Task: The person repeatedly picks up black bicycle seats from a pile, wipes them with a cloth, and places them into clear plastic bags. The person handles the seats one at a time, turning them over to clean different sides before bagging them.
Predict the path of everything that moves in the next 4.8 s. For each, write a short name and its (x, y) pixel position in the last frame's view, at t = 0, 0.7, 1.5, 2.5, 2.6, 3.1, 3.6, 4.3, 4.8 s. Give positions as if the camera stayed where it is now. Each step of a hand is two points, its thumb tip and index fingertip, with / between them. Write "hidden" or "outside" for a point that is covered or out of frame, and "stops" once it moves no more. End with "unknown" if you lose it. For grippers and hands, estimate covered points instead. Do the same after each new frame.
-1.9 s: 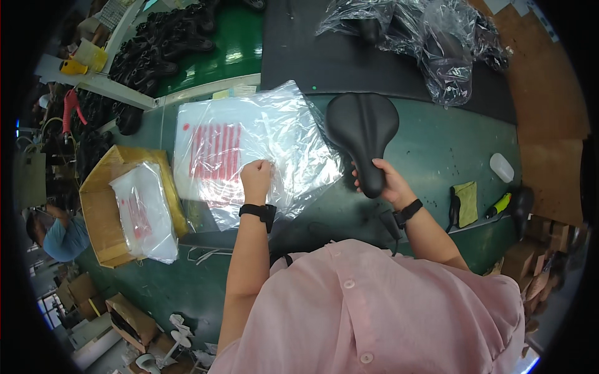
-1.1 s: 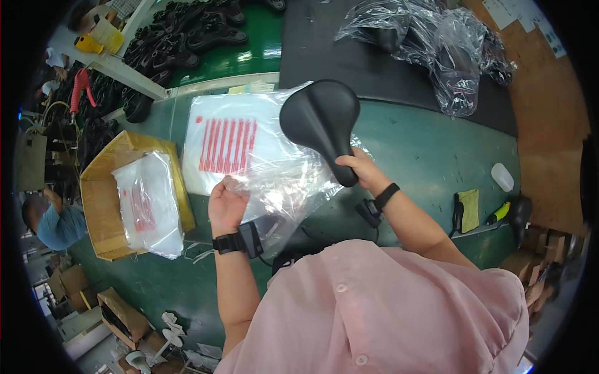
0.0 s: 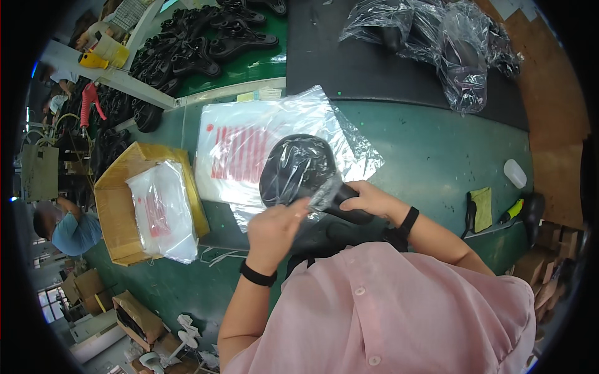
black bicycle seat: (304, 175) (421, 36) stops
clear plastic bag: (290, 168) (420, 34) stops
black bicycle seat: (240, 41) (240, 41) (227, 48) (390, 138) (376, 134) (236, 112) (251, 104) (246, 163) (366, 31)
clear plastic bag: hidden (294, 149) (294, 149) (310, 148) (311, 150) (303, 176) (277, 191) (253, 166) (409, 55)
left hand: (318, 221)/(322, 209) (317, 186)/(311, 161) (281, 176)/(271, 154) (280, 158)/(276, 165) (278, 159)/(274, 166) (279, 159)/(279, 159) (220, 179)/(227, 176) (287, 203)/(293, 197) (356, 191)/(350, 162)
right hand: (339, 207)/(336, 198) (407, 27)/(399, 22) (325, 38)/(304, 64) (404, 167)/(393, 171) (399, 170)/(388, 171) (286, 156)/(277, 154) (308, 157)/(309, 139) (290, 183)/(288, 193) (414, 68)/(402, 66)

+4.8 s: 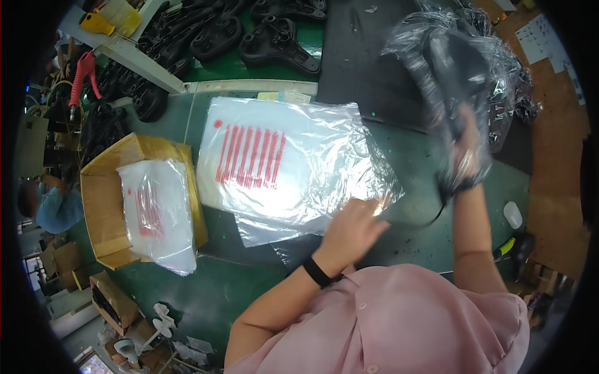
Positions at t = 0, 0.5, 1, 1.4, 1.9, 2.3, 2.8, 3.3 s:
black bicycle seat: (276, 47) (272, 42) (395, 114) (445, 189) (424, 170) (296, 126) (317, 154) (280, 187)
clear plastic bag: (314, 168) (314, 168) (314, 168) (337, 177) (334, 194) (306, 213) (296, 213) (251, 199)
left hand: (383, 227)/(383, 197) (330, 211)/(330, 193) (332, 201)/(316, 170) (298, 174)/(295, 169) (281, 169)/(283, 167) (267, 173)/(268, 176) (249, 177)/(252, 179) (248, 207)/(252, 199)
right hand: (459, 110)/(446, 103) (292, 69)/(302, 47) (434, 149)/(393, 155) (436, 208)/(413, 204) (404, 210)/(385, 190) (314, 171)/(305, 161) (347, 200)/(351, 167) (323, 220)/(323, 199)

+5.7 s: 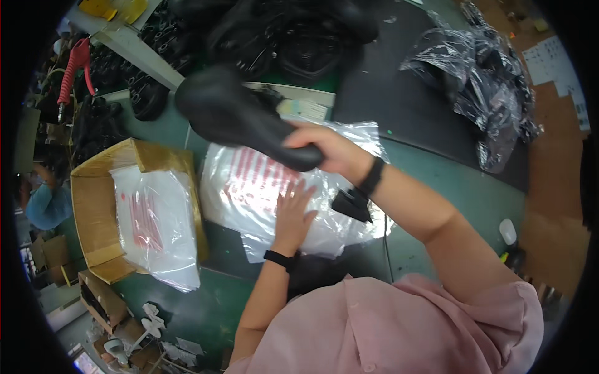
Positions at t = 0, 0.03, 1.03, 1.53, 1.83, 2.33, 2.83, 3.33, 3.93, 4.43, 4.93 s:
black bicycle seat: (239, 114) (260, 114) (421, 190) (424, 193) (358, 168) (329, 166) (289, 206) (307, 197) (474, 87) hidden hidden
clear plastic bag: (304, 192) (304, 192) (350, 187) (345, 195) (342, 243) (313, 236) (276, 232) (308, 199) (472, 100) hidden hidden
black bicycle seat: hidden hidden hidden hidden hidden hidden hidden outside outside outside (438, 139)
left hand: (316, 213)/(313, 188) (313, 212)/(311, 187) (329, 217)/(332, 194) (311, 208)/(308, 213) (319, 212)/(314, 214) (260, 203)/(266, 201) (239, 211)/(244, 202) (340, 264)/(342, 255) (399, 256)/(415, 235) (309, 232)/(313, 215) (328, 229)/(320, 202)
right hand: (288, 137)/(269, 131) (316, 142)/(288, 140) (427, 214)/(407, 213) (425, 227)/(409, 221) (370, 228)/(355, 211) (350, 229)/(352, 194) (326, 246)/(323, 220) (343, 239)/(336, 229) (486, 130)/(478, 125) (303, 4)/outside (472, 128)/(466, 99)

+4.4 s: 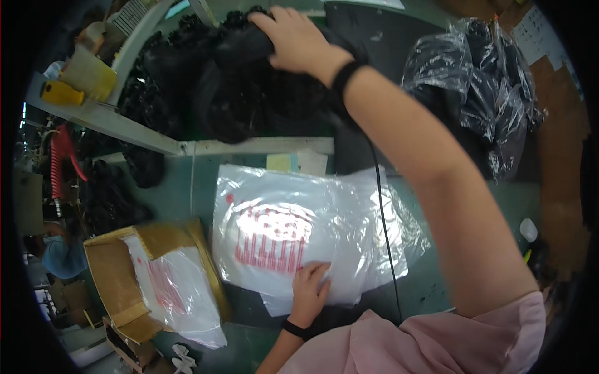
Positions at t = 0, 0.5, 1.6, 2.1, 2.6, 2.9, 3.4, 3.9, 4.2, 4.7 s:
black bicycle seat: (248, 45) (445, 185) (453, 230) (438, 234) (320, 223) (369, 205) (314, 259) (395, 194) (518, 81) hidden
clear plastic bag: (323, 234) (323, 234) (363, 228) (352, 249) (330, 286) (329, 293) (306, 277) (407, 213) (517, 92) hidden
left hand: (327, 282)/(328, 265) (345, 276)/(333, 254) (352, 260)/(340, 244) (319, 253)/(321, 258) (293, 269)/(290, 273) (278, 287)/(281, 281) (317, 303)/(316, 290) (457, 348)/(475, 339) (342, 285)/(342, 269) (221, 121)/(203, 115)
right hand: (273, 49)/(257, 15) (481, 164)/(471, 129) (449, 259)/(439, 256) (435, 282)/(437, 248) (344, 263)/(339, 234) (381, 259)/(387, 224) (363, 280)/(351, 259) (408, 241)/(409, 211) (511, 97)/(498, 88) (338, 216)/(332, 210)

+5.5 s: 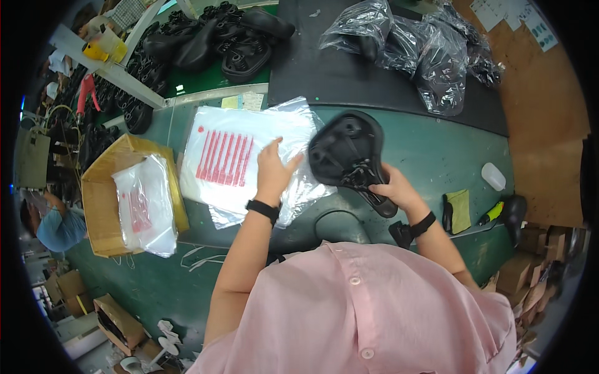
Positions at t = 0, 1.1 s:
left hand: (300, 164)/(282, 141) (275, 177)/(272, 179)
right hand: (371, 188)/(366, 168) (370, 196)/(365, 180)

